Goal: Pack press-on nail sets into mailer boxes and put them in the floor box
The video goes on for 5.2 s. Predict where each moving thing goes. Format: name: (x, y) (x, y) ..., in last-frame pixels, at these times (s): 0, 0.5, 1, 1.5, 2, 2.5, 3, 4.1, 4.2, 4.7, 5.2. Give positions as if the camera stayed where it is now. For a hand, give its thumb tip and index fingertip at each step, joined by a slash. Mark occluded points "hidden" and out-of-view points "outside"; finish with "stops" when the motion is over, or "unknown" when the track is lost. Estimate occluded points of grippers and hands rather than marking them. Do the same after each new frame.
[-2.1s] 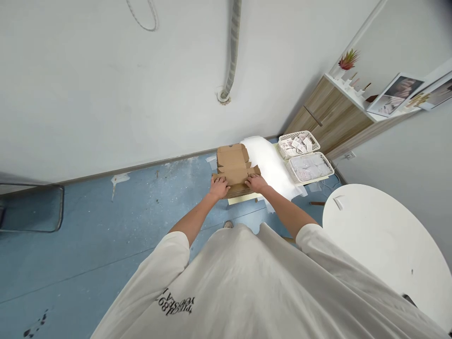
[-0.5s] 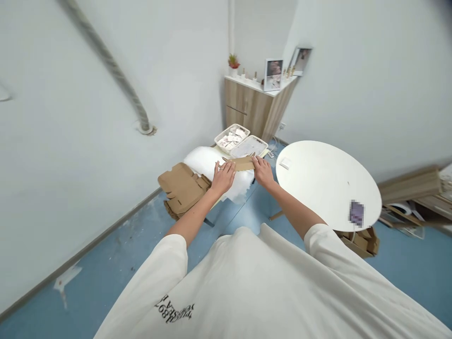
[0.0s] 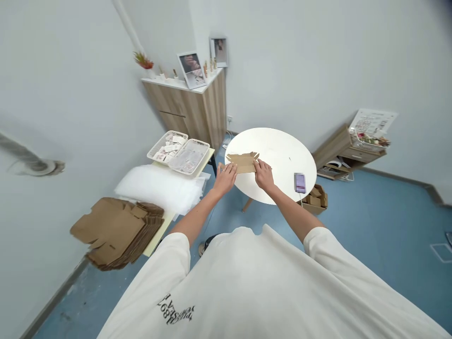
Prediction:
brown cardboard mailer box: (244, 164) (264, 166) (263, 158) (261, 160) (261, 160) stops
left hand: (235, 175)/(239, 165) (255, 173)/(259, 171) (253, 165)/(258, 166) (250, 171)/(254, 169) (257, 172)/(258, 170) (257, 169)/(259, 166) (256, 168)/(262, 163) (254, 167)/(260, 162) (251, 166)/(257, 160) (249, 164)/(249, 160) (251, 165)/(255, 157)
right hand: (257, 172)/(254, 160) (275, 177)/(273, 169) (269, 172)/(269, 165) (267, 177)/(266, 171) (266, 174)/(265, 171) (269, 166)/(267, 166) (273, 158)/(271, 157) (263, 169)/(266, 160) stops

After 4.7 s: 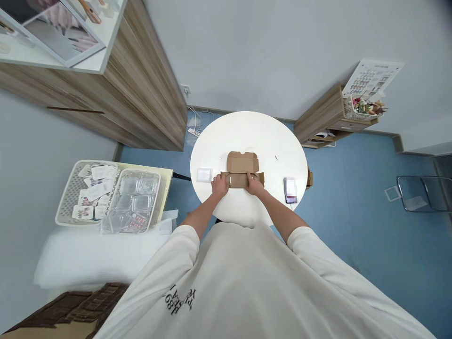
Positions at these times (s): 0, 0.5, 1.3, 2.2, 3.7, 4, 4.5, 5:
left hand: (227, 184)/(226, 176) (230, 187)/(234, 174) (230, 189)/(233, 184) (232, 187)/(237, 173) stops
right hand: (246, 188)/(248, 171) (246, 188)/(248, 171) (246, 188)/(249, 170) (247, 188)/(248, 172) (250, 186)/(251, 184) (248, 188)/(251, 185) (250, 189)/(249, 172) (250, 188)/(249, 173)

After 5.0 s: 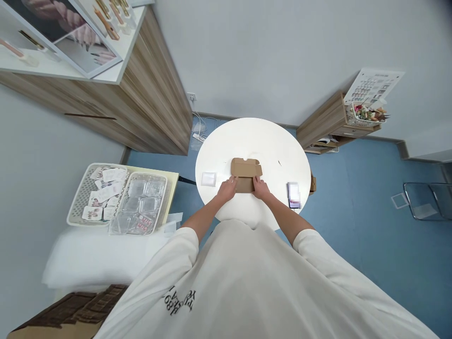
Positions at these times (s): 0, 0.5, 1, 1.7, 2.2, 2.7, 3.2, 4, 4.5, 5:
white wrapped nail set: (208, 179) (209, 179) (219, 177) (248, 186) (246, 184) (246, 185) (246, 185) hidden hidden hidden
left hand: (234, 189)/(238, 178) (209, 179)/(201, 176) (218, 178)/(216, 177) (245, 187)/(250, 183) (244, 195)/(249, 190) (236, 173)/(228, 165) (237, 170)/(237, 172) (237, 178)/(237, 178) (234, 194)/(235, 183) (237, 186)/(235, 173)
right hand: (254, 192)/(252, 178) (254, 192)/(252, 177) (254, 192)/(252, 178) (254, 191)/(252, 179) (252, 192)/(253, 178) (260, 174)/(262, 168) (264, 170)/(258, 173) (257, 181)/(256, 179) (254, 195)/(254, 187) (258, 188)/(259, 178)

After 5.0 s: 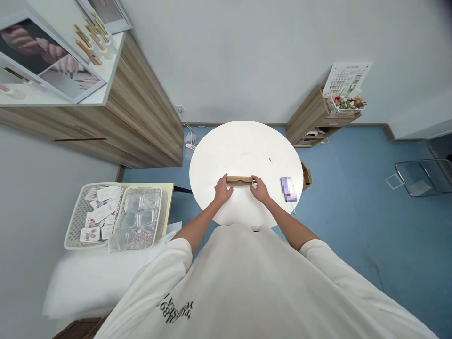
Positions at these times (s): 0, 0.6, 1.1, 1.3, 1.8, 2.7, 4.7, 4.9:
brown cardboard mailer box: (240, 180) (240, 182) (240, 183) (240, 182) (239, 181) (238, 190) (302, 184) (302, 184)
left hand: (231, 187)/(228, 175) (228, 183)/(231, 177) (231, 195)/(231, 178) (230, 194)/(230, 178) (224, 180)/(225, 176) (228, 201)/(224, 192) (321, 191)/(318, 180) (316, 189)/(313, 179)
right hand: (252, 186)/(251, 176) (253, 184)/(250, 177) (247, 193)/(251, 178) (247, 192)/(253, 178) (254, 180)/(253, 177) (248, 201)/(250, 194) unknown

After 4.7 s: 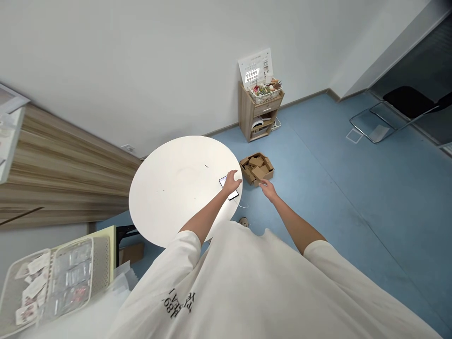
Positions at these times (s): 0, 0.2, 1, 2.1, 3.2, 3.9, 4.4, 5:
clear plastic nail case: hidden hidden hidden hidden (71, 265) (62, 264) (117, 223) (181, 209)
left hand: (241, 181)/(238, 171) (236, 181)/(234, 172) (184, 208)/(180, 200) (120, 265)/(118, 258) (67, 278)/(63, 266) (60, 275)/(51, 265) (111, 234)/(111, 221) (175, 217)/(178, 208)

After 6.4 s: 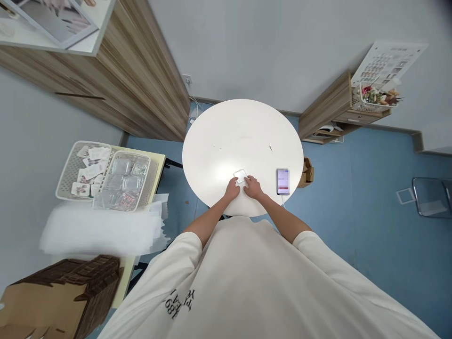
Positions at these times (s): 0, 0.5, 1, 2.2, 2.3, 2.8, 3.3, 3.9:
left hand: (237, 189)/(238, 179) (235, 185)/(234, 175) (232, 177)/(233, 174) (232, 178)/(233, 173) (233, 176)/(233, 172) (233, 176)/(233, 174) (233, 177)/(234, 174) (232, 188)/(231, 179)
right hand: (245, 188)/(244, 178) (245, 184)/(243, 177) (244, 177)/(241, 177) (244, 178)/(240, 175) (244, 177)/(240, 176) (244, 180)/(240, 182) (244, 183)/(240, 181) (247, 182)/(244, 179)

